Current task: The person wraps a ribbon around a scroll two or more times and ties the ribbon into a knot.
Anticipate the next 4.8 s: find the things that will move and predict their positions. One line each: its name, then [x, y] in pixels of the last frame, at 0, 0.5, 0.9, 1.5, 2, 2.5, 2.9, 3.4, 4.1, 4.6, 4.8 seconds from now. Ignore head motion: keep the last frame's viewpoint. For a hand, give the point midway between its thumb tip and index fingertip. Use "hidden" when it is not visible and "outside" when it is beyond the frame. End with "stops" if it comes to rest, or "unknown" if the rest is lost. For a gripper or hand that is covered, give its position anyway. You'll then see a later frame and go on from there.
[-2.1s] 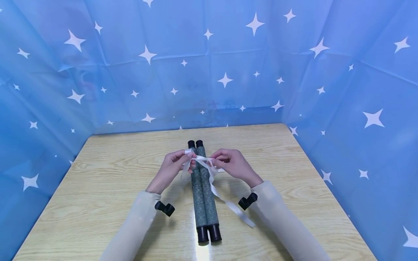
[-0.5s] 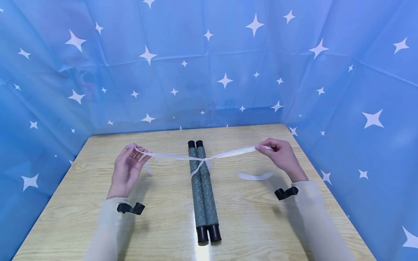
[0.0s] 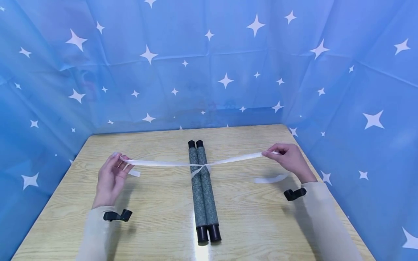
left hand: [123, 155] [111, 165] [113, 171] [109, 175] [85, 180] [107, 171] [150, 173] [183, 180] [189, 180] [188, 175] [188, 174]
right hand: [270, 154] [274, 158] [274, 162] [284, 158] [301, 158] [288, 158] [275, 162] [275, 171] [280, 172] [276, 156] [278, 148]

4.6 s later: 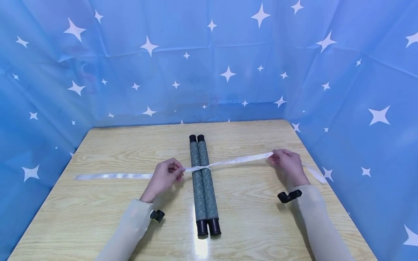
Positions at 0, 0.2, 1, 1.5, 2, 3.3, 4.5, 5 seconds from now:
left hand: [188, 170] [188, 169] [196, 163] [200, 160] [202, 159] [204, 158] [198, 153] [190, 151]
right hand: [278, 152] [280, 144] [274, 119] [245, 118] [217, 120] [205, 148] [205, 164] [205, 165]

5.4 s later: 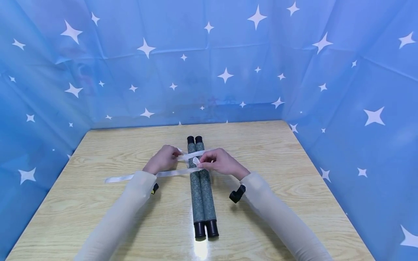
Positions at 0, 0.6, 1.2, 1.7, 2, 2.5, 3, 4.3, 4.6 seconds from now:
left hand: [184, 157] [179, 157] [184, 153] [193, 166] [205, 170] [212, 186] [201, 171] [203, 156] [202, 156]
right hand: [204, 166] [205, 164] [207, 162] [207, 160] [208, 159] [207, 159] [207, 160] [209, 161] [216, 192]

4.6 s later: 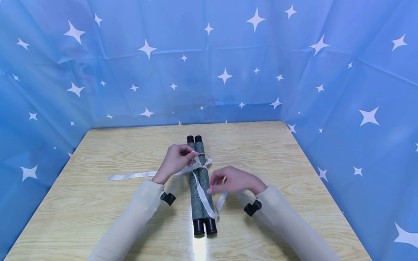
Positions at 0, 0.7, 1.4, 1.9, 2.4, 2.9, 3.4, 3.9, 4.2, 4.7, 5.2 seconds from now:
left hand: [202, 154] [199, 154] [189, 156] [186, 158] [186, 159] [186, 152] [203, 164] [208, 174] [208, 176] [206, 177] [205, 169]
right hand: [215, 190] [223, 208] [261, 179] [278, 185] [287, 200] [264, 176] [232, 162] [211, 157] [204, 159] [203, 161] [206, 159]

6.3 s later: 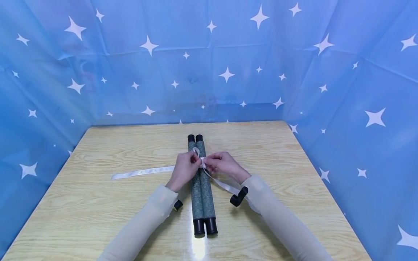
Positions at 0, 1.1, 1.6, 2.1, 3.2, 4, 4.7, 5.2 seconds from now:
left hand: [205, 161] [195, 159] [199, 165] [196, 158] [190, 154] [187, 155] [188, 154] [188, 158]
right hand: [208, 160] [211, 159] [211, 158] [213, 157] [223, 151] [232, 151] [234, 153] [236, 153]

